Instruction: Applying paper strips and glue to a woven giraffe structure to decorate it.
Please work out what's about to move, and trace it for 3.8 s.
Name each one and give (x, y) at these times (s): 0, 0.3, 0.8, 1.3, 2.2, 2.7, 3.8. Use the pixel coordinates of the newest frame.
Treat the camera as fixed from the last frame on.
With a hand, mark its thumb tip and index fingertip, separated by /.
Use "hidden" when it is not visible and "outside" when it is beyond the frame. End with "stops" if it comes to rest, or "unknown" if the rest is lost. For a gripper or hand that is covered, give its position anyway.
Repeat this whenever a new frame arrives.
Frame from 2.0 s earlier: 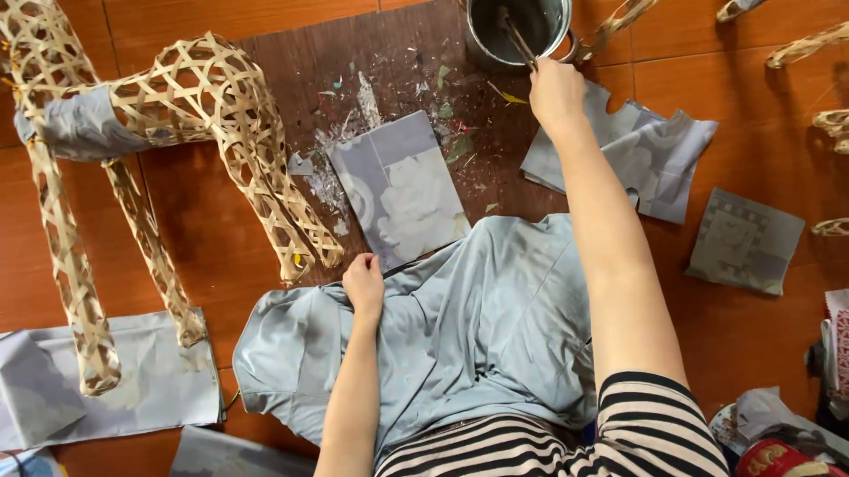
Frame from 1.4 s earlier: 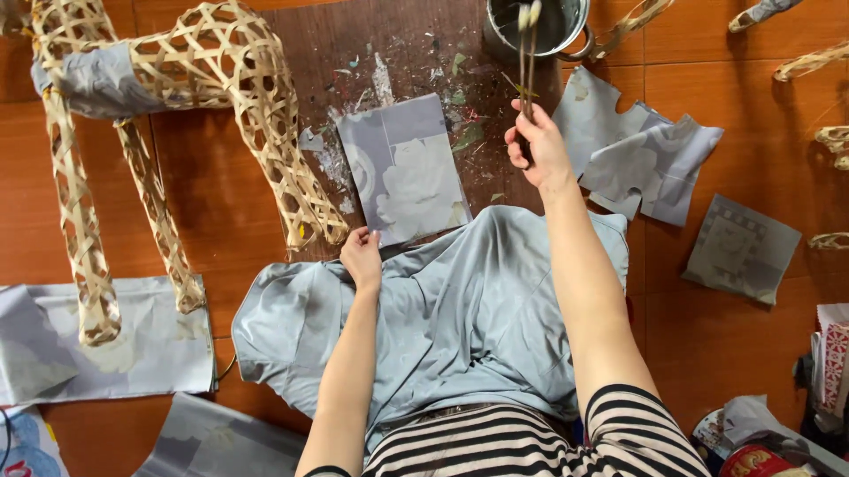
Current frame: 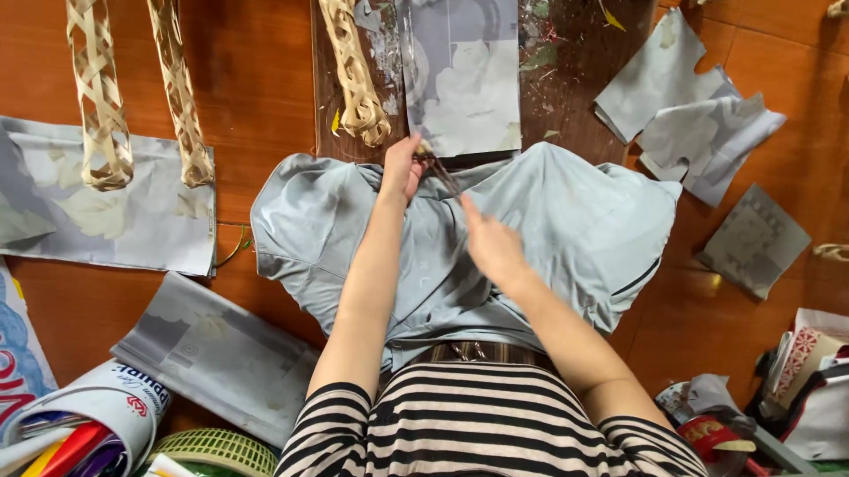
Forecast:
woven bamboo giraffe frame: (166, 46) (166, 46) (166, 46) (166, 46) (166, 46) (166, 46) (291, 13)
glue brush sticks: (446, 178) (517, 150) (446, 110) (435, 38) outside stops
grey patterned paper sheet: (462, 77) (464, 77) (462, 67) (458, 65) (465, 72) (606, 63) (500, 298)
left hand: (416, 133)/(421, 139) (418, 138)/(426, 132) (420, 133)/(424, 129) (417, 137)/(420, 134) (434, 123)/(433, 127) (436, 79)/(408, 60) (389, 129)/(407, 103)
right hand: (475, 226)/(470, 192) (531, 218)/(531, 180) (482, 163)/(476, 122) (465, 100)/(462, 55) (496, 130)/(513, 98) (663, 122)/(659, 105) (445, 220)/(433, 211)

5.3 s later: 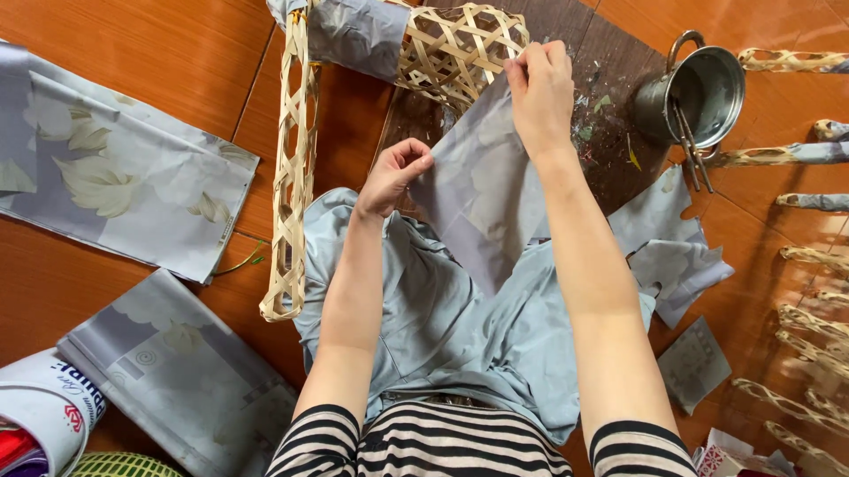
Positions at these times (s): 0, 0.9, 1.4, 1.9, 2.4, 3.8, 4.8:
woven bamboo giraffe frame: (402, 46) (402, 46) (382, 50) (401, 51) (401, 55) (403, 50) outside
grey patterned paper sheet: (480, 186) (478, 176) (492, 142) (519, 165) (522, 176) (510, 144) (483, 70)
grey patterned paper sheet: (533, 183) (533, 183) (533, 183) (533, 183) (533, 183) (533, 183) (502, 168)
left hand: (430, 158)/(429, 161) (430, 158)/(426, 158) (482, 172)/(462, 135) (498, 179)/(469, 129) (498, 181)/(481, 149) (487, 236)/(477, 208) (464, 215)/(460, 197)
right hand: (507, 63)/(521, 73) (491, 126)/(547, 101) (466, 129)/(522, 111) (501, 266)/(486, 237) (504, 206)/(485, 189) (462, 162)/(530, 107) (469, 199)/(474, 175)

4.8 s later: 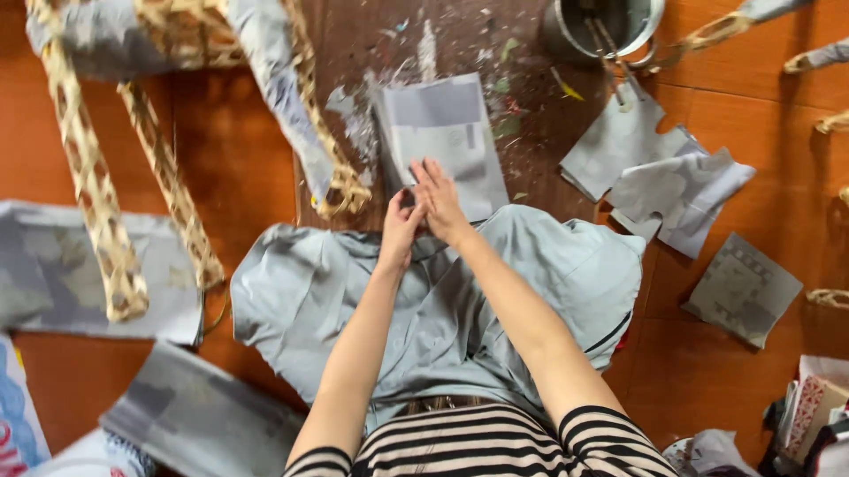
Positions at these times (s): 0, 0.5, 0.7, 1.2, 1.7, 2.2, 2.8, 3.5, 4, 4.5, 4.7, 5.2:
glue brush sticks: (610, 60) (618, 31) (612, 42) (598, 61) (594, 86) (540, 89) (400, 150) (462, 190) (405, 133) (514, 71) (565, 73) (644, 50)
grey patterned paper sheet: (444, 146) (443, 150) (441, 154) (440, 152) (436, 124) (433, 130) (429, 135) (420, 136) (425, 131) (414, 136) (418, 135) (422, 140)
left hand: (423, 204)/(418, 188) (422, 212)/(409, 192) (412, 211)/(405, 198) (396, 197)/(392, 182) (417, 173)/(408, 148) (412, 188)/(420, 185) (407, 191)/(417, 191) (405, 194)/(415, 188) (407, 196)/(412, 194) stops
right hand: (419, 188)/(416, 164) (632, 75)/(643, 48) (625, 102)/(634, 72) (586, 119)/(578, 109) (570, 134)/(568, 121) (559, 160)/(548, 138) (438, 193)/(423, 161) (498, 235)/(489, 204) (438, 181)/(422, 146) (523, 125)/(522, 97) (563, 126)/(571, 97) (638, 107)/(648, 84)

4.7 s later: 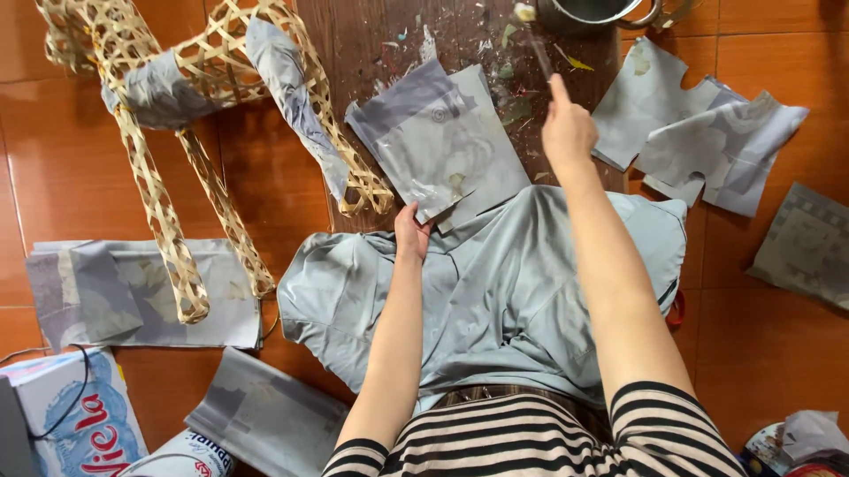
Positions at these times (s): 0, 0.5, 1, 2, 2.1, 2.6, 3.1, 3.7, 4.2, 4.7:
woven bamboo giraffe frame: (186, 82) (186, 82) (186, 82) outside outside (340, 14) (340, 14) (334, 23) (342, 36) (351, 43)
glue brush sticks: (540, 50) (613, 10) outside stops
grey patterned paper sheet: (418, 139) (423, 143) (417, 119) (468, 216) (462, 230) (422, 165) (354, 135) (351, 141) (358, 153) (355, 152)
left hand: (414, 201)/(418, 197) (417, 203)/(424, 197) (429, 189)/(443, 184) (275, 28)/(279, 19) (351, 77)/(337, 66) (372, 162)/(397, 156) (301, 114)/(269, 93) (301, 97)/(278, 71) (318, 109)/(278, 104) (319, 111)/(277, 102)
right hand: (551, 103)/(553, 73) (621, 69)/(628, 43) (449, 168)/(437, 160) (528, 224)/(505, 227) (524, 233)/(493, 235) (358, 114)/(367, 103) (290, 73)/(301, 62) (325, 138)/(314, 96) (334, 141)/(326, 114) (405, 168)/(412, 163)

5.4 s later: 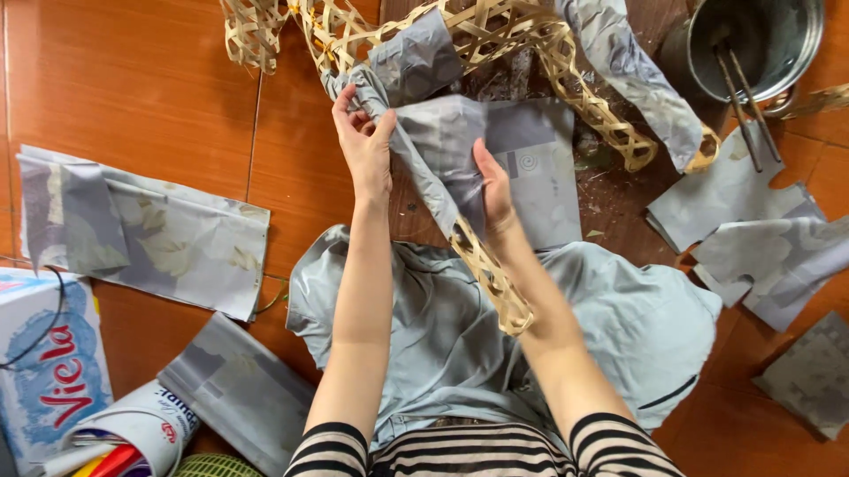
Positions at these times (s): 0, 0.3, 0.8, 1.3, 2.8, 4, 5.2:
woven bamboo giraffe frame: (451, 46) (454, 27) (437, 11) (441, 5) outside outside outside
glue brush sticks: (747, 109) (747, 109) (747, 109) (747, 109) (747, 109) (747, 109) (691, 41)
grey patterned paper sheet: (427, 156) (397, 129) (396, 120) (398, 117) hidden hidden hidden
grey patterned paper sheet: (533, 172) (533, 172) (533, 172) (533, 172) (515, 128) (514, 139) (498, 119)
left hand: (394, 113)/(354, 86) (415, 178)/(430, 153) (394, 167)/(400, 148) (388, 82)/(407, 90) (390, 113)/(403, 93) (466, 177)/(477, 177) (454, 165)/(462, 164)
right hand: (477, 139)/(433, 136) (401, 175)/(397, 127) (425, 174)/(427, 131) (425, 176)/(425, 173) (492, 167)/(512, 130) (477, 225)/(476, 184) (691, 86)/(685, 76)

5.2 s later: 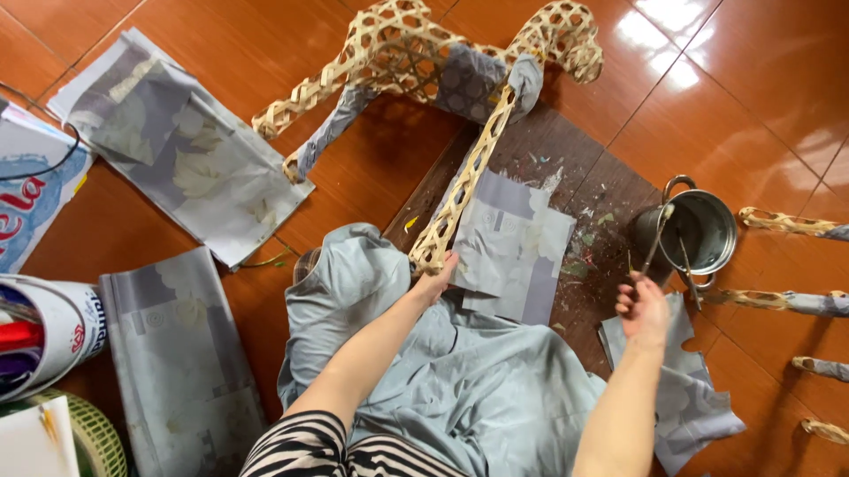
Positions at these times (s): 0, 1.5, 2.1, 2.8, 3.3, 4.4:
woven bamboo giraffe frame: (444, 73) (444, 73) (444, 73) (444, 73) (444, 73) (474, 91)
glue brush sticks: (654, 246) (535, 321) (507, 218) (543, 240) (652, 233) (743, 301)
grey patterned paper sheet: (501, 238) (497, 239) (503, 240) (492, 234) (508, 229) (637, 313)
left hand: (456, 254)/(460, 257) (456, 254)/(457, 250) (458, 264)/(463, 268) (452, 257)/(458, 260) (466, 253)/(471, 256) (525, 176)/(521, 175)
right hand: (641, 279)/(638, 271) (537, 352)/(533, 343) (516, 256)/(513, 239) (543, 279)/(539, 265) (626, 272)/(625, 265) (673, 358)/(662, 339)

